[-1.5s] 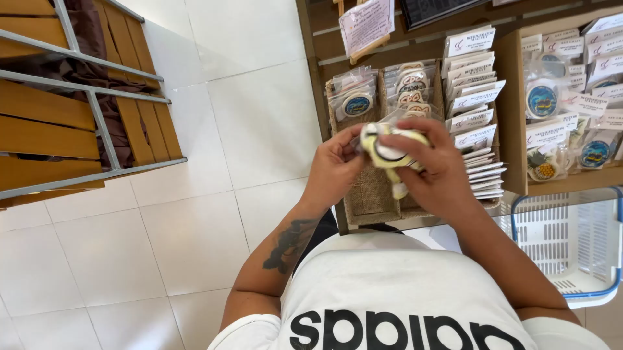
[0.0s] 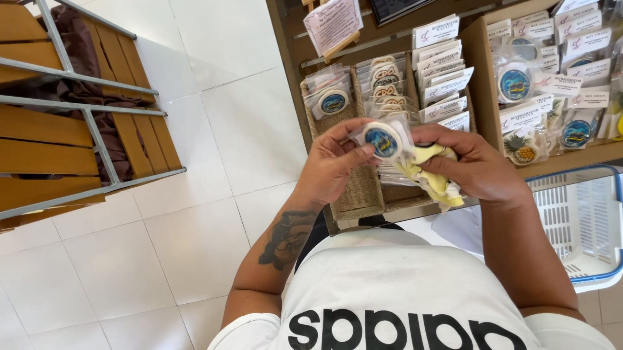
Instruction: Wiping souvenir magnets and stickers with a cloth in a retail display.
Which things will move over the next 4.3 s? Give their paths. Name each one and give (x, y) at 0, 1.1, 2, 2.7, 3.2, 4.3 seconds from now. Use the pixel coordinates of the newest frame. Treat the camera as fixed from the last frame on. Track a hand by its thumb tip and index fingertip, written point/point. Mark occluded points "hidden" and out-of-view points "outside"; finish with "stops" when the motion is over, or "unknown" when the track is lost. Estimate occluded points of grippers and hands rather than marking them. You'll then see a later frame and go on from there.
yellow patterned cloth: (434, 173) (561, 143) (539, 153) (379, 163) (373, 165) (362, 153)
bagged round blue magnet: (382, 142) (541, 82) (515, 89) stops
bagged round blue magnet: (333, 102) (333, 102) (333, 102) (333, 102) (333, 102) (335, 117)
left hand: (370, 153)/(371, 121) (500, 121)/(528, 89) (498, 135)/(508, 107) (335, 125)/(337, 105) (330, 119)/(328, 104) (324, 121)/(326, 117)
right hand: (429, 168)/(409, 139) (559, 133)/(545, 98) (538, 148)/(524, 123) (368, 165)/(365, 143) (363, 164)/(355, 144) (355, 152)/(343, 121)

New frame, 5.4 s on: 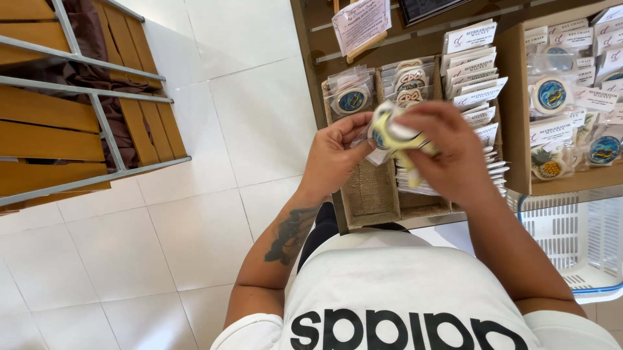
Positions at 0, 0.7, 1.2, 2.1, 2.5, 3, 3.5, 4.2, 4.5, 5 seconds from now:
yellow patterned cloth: (402, 138) (419, 136) (459, 152) (510, 193) (583, 173) (573, 151) (577, 158) (414, 158) (397, 160) (401, 160)
bagged round blue magnet: (381, 137) (394, 141) (397, 135) (482, 145) (550, 116) (556, 90) stops
left hand: (377, 145)/(374, 114) (384, 151)/(385, 119) (382, 146)/(382, 113) (461, 151)/(477, 124) (528, 126)/(547, 84) (531, 135)/(538, 102) (538, 137)/(545, 110) (372, 144)/(378, 116) (344, 110)/(342, 83) (355, 115)/(353, 106)
right hand: (402, 149)/(399, 125) (421, 145)/(415, 115) (461, 166)/(449, 133) (507, 203)/(489, 164) (586, 172)/(575, 124) (577, 147)/(567, 111) (583, 158)/(576, 126) (412, 161)/(402, 137) (387, 162)/(384, 138) (393, 158)/(386, 135)

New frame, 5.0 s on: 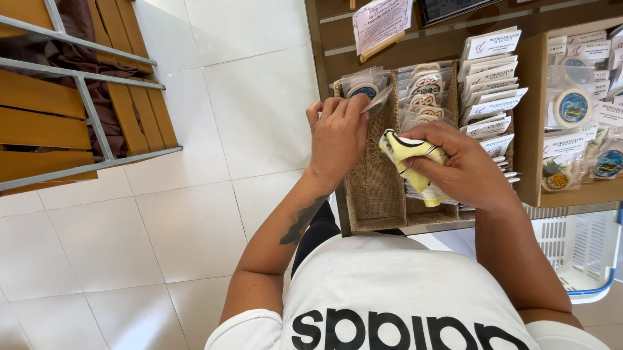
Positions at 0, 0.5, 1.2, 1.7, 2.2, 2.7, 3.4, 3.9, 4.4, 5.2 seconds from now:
yellow patterned cloth: (415, 162) (445, 128) (464, 129) (481, 150) (449, 167) (504, 174) (583, 202) (598, 174) (608, 179) (492, 176)
bagged round blue magnet: (374, 101) (396, 137) (416, 146) (421, 142) (433, 139) (457, 149) (558, 134) (585, 109) (579, 106) (579, 106)
left hand: (367, 113)/(366, 104) (384, 147)/(384, 114) (401, 154)/(403, 124) (405, 151)/(407, 118) (422, 162)/(430, 129) (442, 159)/(445, 126) (541, 139)/(556, 106) (548, 137)/(575, 109) (546, 139)/(562, 111) (446, 160)/(465, 129)
right hand: (407, 160)/(401, 136) (441, 137)/(448, 112) (464, 141)/(471, 112) (473, 167)/(478, 128) (453, 185)/(445, 151) (496, 184)/(498, 153) (584, 204)/(559, 158) (602, 171)/(582, 125) (609, 177)/(597, 129) (491, 178)/(478, 150)

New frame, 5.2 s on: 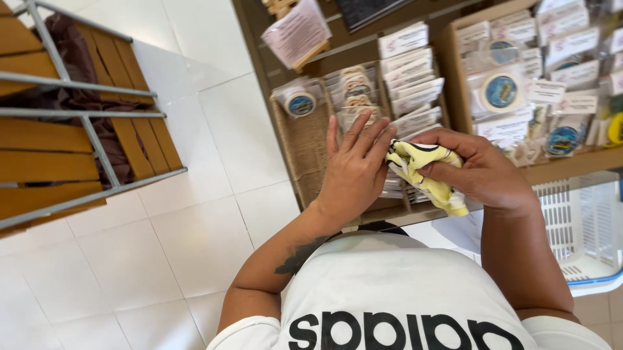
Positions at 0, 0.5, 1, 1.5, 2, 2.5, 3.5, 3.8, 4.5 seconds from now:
yellow patterned cloth: (428, 170) (345, 159) (339, 156) (343, 157) (341, 150) (380, 123) (367, 191) (405, 166) (499, 191)
bagged round blue magnet: (300, 104) (300, 104) (300, 104) (300, 104) (323, 140) (336, 153) (356, 148) (368, 157) (457, 140)
left hand: (383, 159)/(392, 128) (310, 129)/(309, 107) (295, 115)/(286, 93) (305, 118)/(301, 113) (314, 139)/(310, 123) (323, 155)/(322, 136) (340, 152)/(338, 130) (357, 160)/(356, 135) (444, 139)/(445, 118)
right hand: (428, 173)/(412, 146) (339, 162)/(335, 138) (331, 159)/(326, 136) (336, 159)/(331, 137) (339, 156)/(333, 133) (373, 129)/(375, 102) (384, 208)/(354, 178) (405, 178)/(399, 146) (495, 190)/(479, 153)

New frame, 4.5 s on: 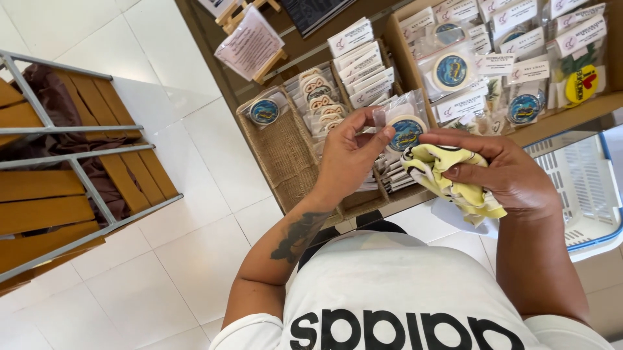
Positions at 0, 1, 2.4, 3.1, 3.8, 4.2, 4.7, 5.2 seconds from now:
yellow patterned cloth: (453, 178) (488, 136) (314, 169) (311, 168) (304, 172) (307, 162) (347, 134) (362, 150)
bagged round blue magnet: (405, 134) (454, 80) stops
bagged round blue magnet: (264, 111) (264, 111) (264, 111) (268, 130) (288, 158) (290, 161) (300, 158) (311, 158)
left hand: (390, 135)/(389, 115) (419, 133)/(439, 97) (266, 130)/(260, 110) (252, 133)/(252, 128) (296, 175)/(289, 145) (296, 175)/(292, 146) (294, 172)/(290, 146) (300, 167)/(301, 144)
right hand: (449, 177)/(429, 143) (491, 131)/(480, 96) (305, 173)/(300, 151) (307, 168)/(299, 148) (314, 185)/(289, 157) (314, 169)/(293, 146) (345, 139)/(340, 117) (364, 158)/(352, 130)

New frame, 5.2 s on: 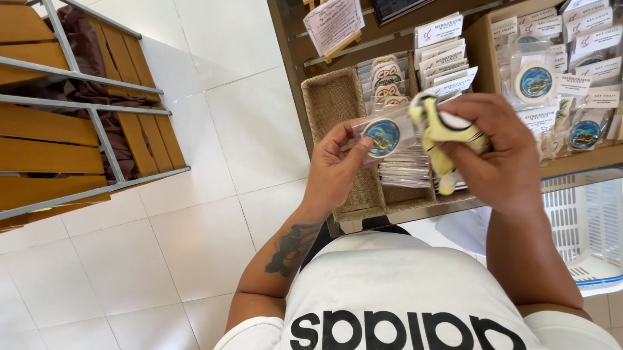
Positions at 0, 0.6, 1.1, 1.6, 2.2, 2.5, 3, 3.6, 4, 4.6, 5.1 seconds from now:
yellow patterned cloth: (448, 134) (429, 144) (496, 123) (498, 164) (553, 182) (576, 166) (573, 147) (579, 155) (486, 158) (327, 116) (325, 120)
bagged round blue magnet: (382, 137) (398, 143) (407, 138) (428, 133) (504, 117) (527, 97) (532, 86) (528, 92) stops
left hand: (370, 144)/(372, 121) (394, 157)/(394, 126) (397, 152)/(396, 120) (421, 148)/(420, 117) (503, 126)/(506, 97) (522, 111)/(523, 71) (493, 133)/(532, 95) (489, 137)/(528, 96) (444, 162)/(457, 126) (329, 168)/(317, 137) (332, 170)/(314, 135)
right hand: (444, 144)/(445, 111) (427, 153)/(428, 120) (485, 127)/(503, 102) (494, 169)/(490, 138) (554, 184)/(527, 137) (583, 164)/(558, 113) (576, 141)/(561, 98) (591, 149)/(588, 121) (490, 157)/(484, 128) (334, 124)/(324, 102) (332, 129)/(322, 105)

